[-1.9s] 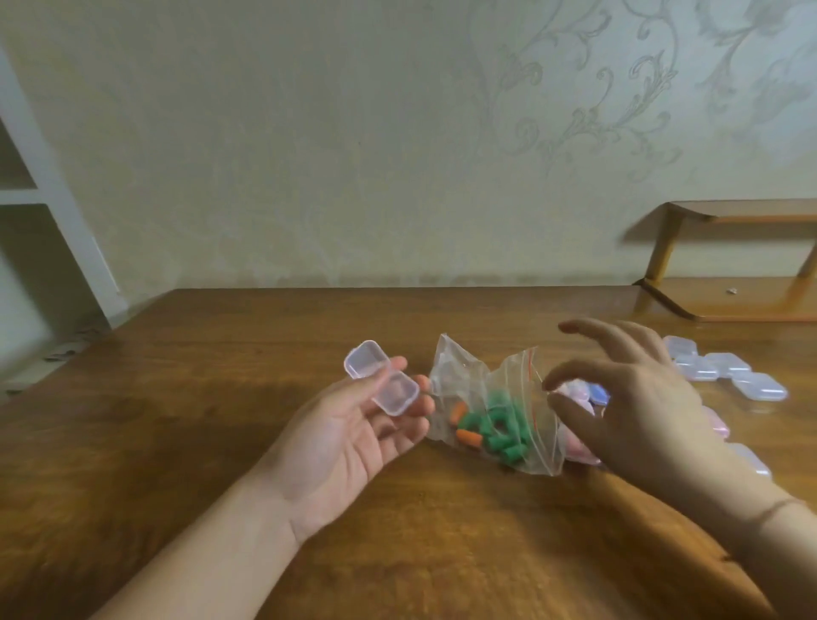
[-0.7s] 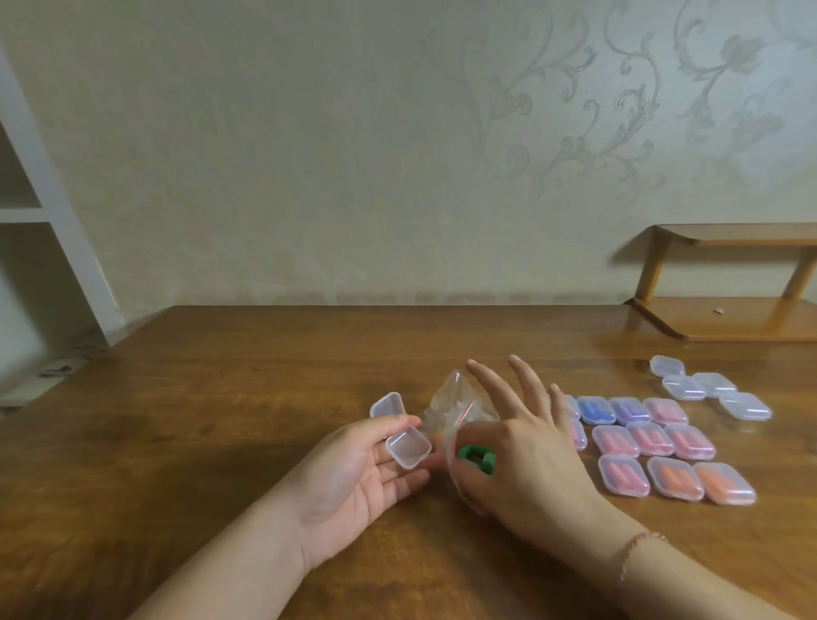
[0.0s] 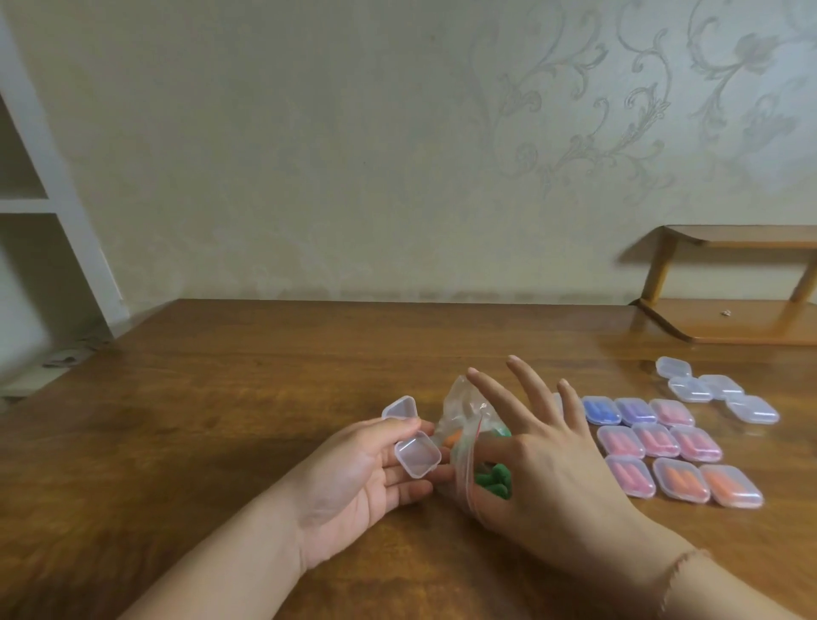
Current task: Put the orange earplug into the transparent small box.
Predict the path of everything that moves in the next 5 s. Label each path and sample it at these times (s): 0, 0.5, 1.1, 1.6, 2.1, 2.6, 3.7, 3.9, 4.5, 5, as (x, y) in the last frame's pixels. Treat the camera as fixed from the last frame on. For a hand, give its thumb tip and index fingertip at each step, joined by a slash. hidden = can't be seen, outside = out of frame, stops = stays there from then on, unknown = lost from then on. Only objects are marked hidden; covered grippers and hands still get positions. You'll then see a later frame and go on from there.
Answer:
small transparent hinged box: (412, 442) (402, 427) (440, 469) (395, 426) (409, 447) (413, 450) (451, 480) (452, 483) (466, 465) (552, 439)
orange foam earplug: hidden (518, 458) (441, 477) (394, 439) (409, 461) (412, 466) (447, 496) (451, 498) (458, 472) (555, 445)
orange foam earplug: (448, 442) (448, 442) (448, 442) (448, 442) (448, 442) hidden (471, 478) (471, 474) (474, 465) (564, 445)
clear zip bag of earplugs: (475, 445) (484, 452) (484, 452) (484, 452) (472, 447) (475, 453) (498, 450) stops
left hand: (429, 420)/(438, 424) (410, 391)/(435, 413) (440, 417)/(485, 448) (400, 386)/(424, 406) (419, 408)/(436, 431) (424, 411)/(446, 435) (445, 421)/(497, 454) (452, 428)/(506, 456) (477, 485)/(488, 380) (589, 470)/(552, 391)
right hand: (455, 488)/(454, 477) (518, 468)/(525, 470) (449, 500)/(445, 493) (513, 436)/(498, 436) (473, 453)/(464, 430) (467, 456)/(458, 428) (467, 493)/(458, 466) (460, 499)/(454, 487) (462, 473)/(456, 447) (597, 389)/(591, 393)

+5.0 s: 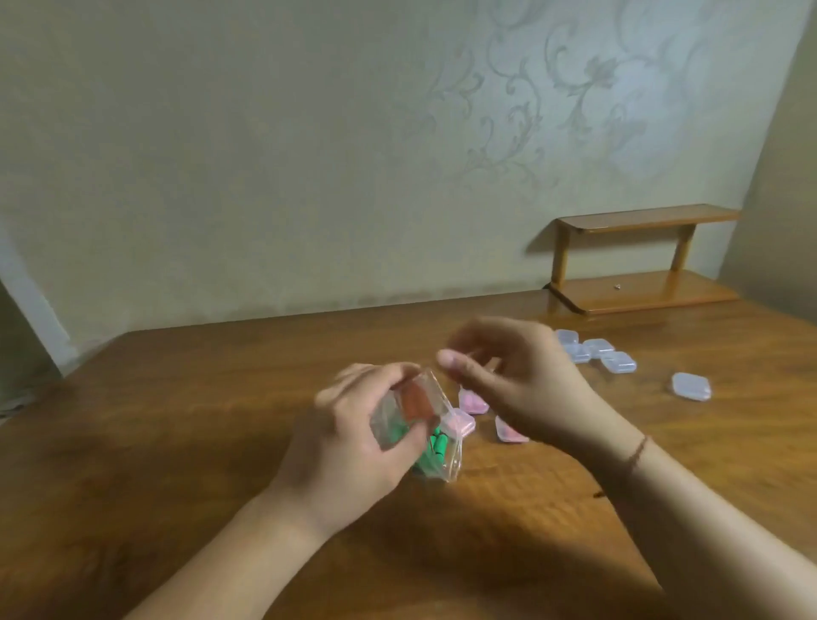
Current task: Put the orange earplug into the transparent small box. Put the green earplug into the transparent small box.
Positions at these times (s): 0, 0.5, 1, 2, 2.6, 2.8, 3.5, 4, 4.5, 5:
small transparent hinged box: (416, 399) (547, 398) (601, 369) (580, 370) stops
small transparent hinged box: (691, 386) (691, 386) (691, 386) (459, 390) (399, 414) (400, 418) (455, 481) (333, 381) (341, 389) (347, 396)
orange foam earplug: (411, 401) (536, 397) hidden hidden hidden hidden hidden hidden hidden hidden
orange foam earplug: (423, 401) (555, 397) hidden hidden hidden hidden hidden hidden hidden hidden
clear zip bag of earplugs: (421, 437) (421, 437) (421, 437) (421, 437) (421, 437) (421, 437) (421, 437) (421, 437) (395, 429) (403, 429)
left hand: (439, 416)/(420, 363) (556, 405)/(548, 387) (594, 357)/(602, 353) (449, 354)/(487, 386) (373, 407)/(426, 408) (383, 409)/(426, 409) (442, 460)/(486, 476) (329, 376)/(363, 370) (335, 379)/(373, 381) (342, 382)/(380, 388)
right hand: (434, 355)/(443, 361) (611, 284)/(603, 302) (731, 286)/(714, 297) (460, 399)/(458, 362) (407, 422)/(413, 422) (409, 426)/(414, 428) (429, 413)/(432, 408) (429, 463)/(427, 447) (401, 447)/(392, 409) (412, 449)/(406, 420)

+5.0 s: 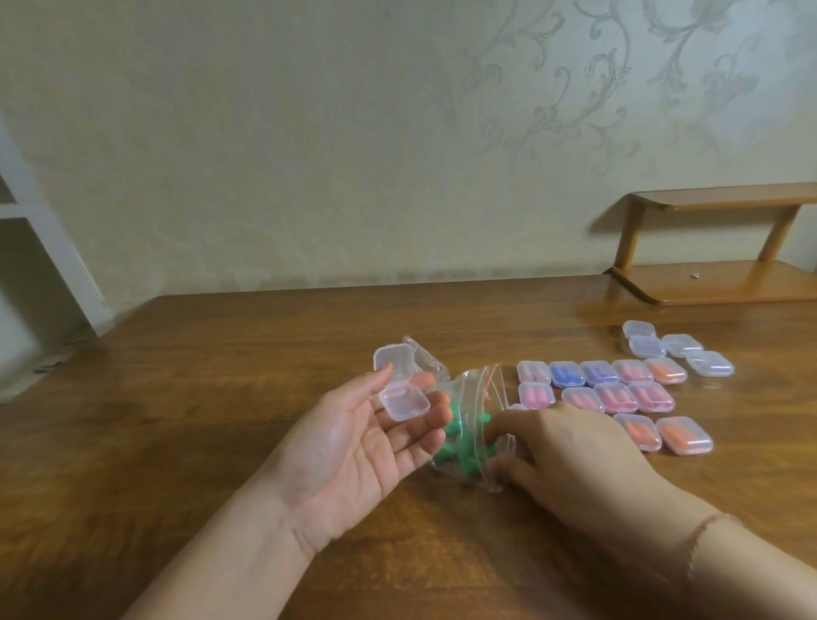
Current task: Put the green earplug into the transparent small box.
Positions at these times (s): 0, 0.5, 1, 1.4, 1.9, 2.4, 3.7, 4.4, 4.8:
small transparent hinged box: (401, 384) (428, 404) (452, 435) (427, 415) (409, 403) (453, 432) (541, 416) (699, 388) (691, 390)
small transparent hinged box: (710, 363) (710, 363) (710, 363) (710, 363) (710, 363) (710, 363) (710, 363) (713, 366) (715, 320)
green foam earplug: hidden (520, 391) (451, 435) (422, 427) (407, 420) (448, 449) (532, 418) hidden hidden
green foam earplug: hidden hidden hidden hidden (479, 471) (478, 421) (547, 415) hidden hidden
clear zip bag of earplugs: (462, 426) (435, 405) stops
left hand: (400, 368)/(439, 377) (426, 383)/(466, 395) (454, 407)/(504, 407) (433, 383)/(459, 387) (399, 359)/(441, 374) (441, 389)/(497, 397) (565, 457)/(549, 395) (716, 385)/(706, 373) (736, 330)/(722, 332)
right hand: (474, 450)/(465, 415) (510, 408)/(510, 399) (441, 457)/(460, 436) (514, 371)/(517, 377) (461, 480)/(463, 450) (474, 442)/(456, 409) (576, 392)/(560, 395) (715, 361)/(721, 342) (720, 306)/(728, 299)

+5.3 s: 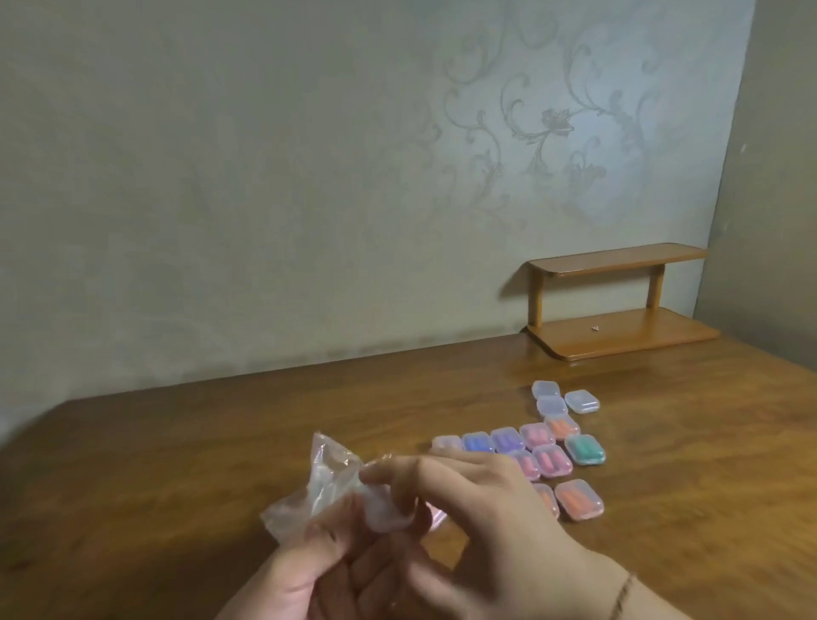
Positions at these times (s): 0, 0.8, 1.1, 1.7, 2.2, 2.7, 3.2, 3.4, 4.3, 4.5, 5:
small transparent hinged box: (386, 506) (355, 512) (372, 512) (418, 611) (236, 446) (252, 452) (268, 460) (307, 484) (301, 489) (269, 477) (282, 485)
green foam earplug: hidden hidden hidden hidden hidden hidden hidden (384, 499) (324, 497) (276, 492) (293, 500)
clear zip bag of earplugs: (325, 492) (325, 492) (325, 492) (325, 492) (325, 492) (322, 542) (314, 547) (290, 574) stops
left hand: (327, 465)/(383, 426) (364, 534)/(398, 505) (373, 529)/(403, 495) (430, 602)/(469, 536) (237, 436)/(273, 428) (250, 441)/(292, 438) (261, 448)/(310, 444) (301, 466)/(350, 465) (298, 460)/(344, 459) (266, 451)/(315, 447) (280, 459)/(326, 452)
right hand: (395, 532)/(378, 499) (382, 517)/(378, 493) (395, 498)/(398, 493) (390, 512)/(398, 514) (353, 577)/(352, 520) (318, 596)/(368, 544) (360, 552)/(366, 553) (393, 504)/(383, 507) (388, 492)/(384, 495) (371, 548)/(370, 534) (361, 550)/(377, 536)

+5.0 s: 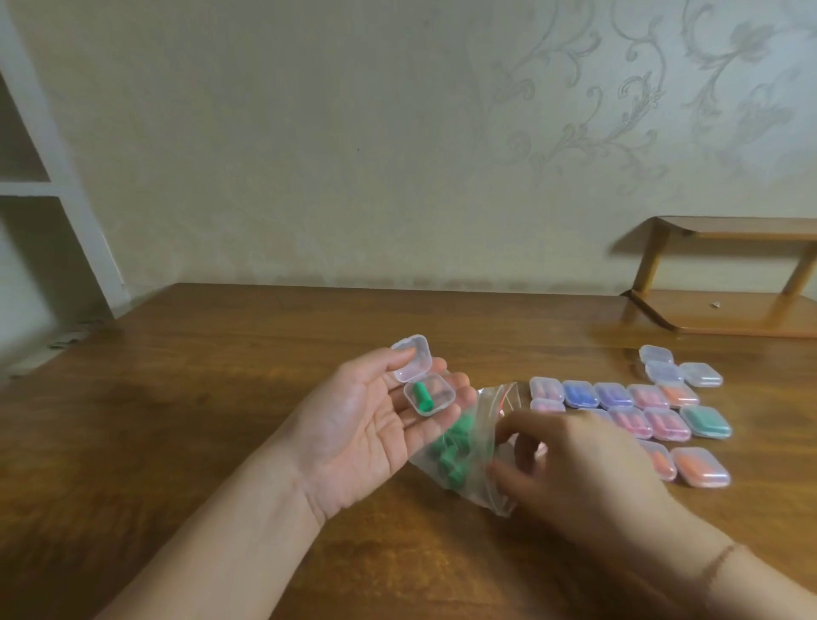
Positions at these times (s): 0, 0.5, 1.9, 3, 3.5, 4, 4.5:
small transparent hinged box: (421, 378) (474, 421) (474, 424) (493, 452) (556, 419) (795, 431) (803, 468)
green foam earplug: (424, 396) (468, 439) (469, 443) (486, 459) hidden hidden hidden
green foam earplug: hidden (543, 390) (559, 390) (503, 457) hidden hidden hidden
left hand: (427, 352)/(450, 362) (482, 388)/(505, 401) (481, 393)/(504, 403) (494, 416)/(535, 432) (555, 439)/(580, 372) (780, 441)/(765, 390) (801, 481)/(773, 436)
right hand: (485, 457)/(496, 449) (551, 403)/(546, 380) (567, 387)/(531, 381) (498, 484)/(522, 461) (540, 418)/(547, 396) outside/(805, 348) (770, 381)/(755, 343)

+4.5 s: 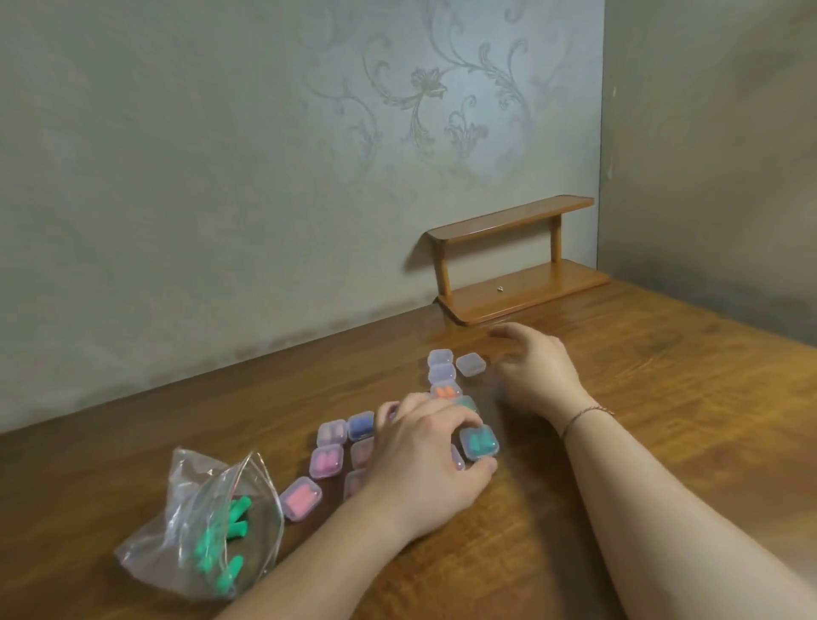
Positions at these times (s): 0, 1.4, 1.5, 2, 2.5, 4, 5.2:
small transparent hinged box: (479, 442) (407, 465) stops
small transparent hinged box: (471, 364) (199, 493) (212, 486) (196, 508) (239, 550) (209, 525) (151, 500)
green foam earplug: hidden hidden hidden hidden hidden (138, 522) (70, 543)
left hand: (501, 448)/(487, 412) (48, 556)/(148, 486) (51, 529)/(157, 502) (58, 598)/(144, 499) outside/(204, 538) (102, 521)/(189, 505) (37, 498)/(112, 476)
right hand: (502, 356)/(488, 327) (147, 523)/(114, 494) (166, 516)/(105, 495) (135, 541)/(150, 534) (115, 530)/(144, 522) (134, 555)/(102, 516) (206, 553)/(221, 555)

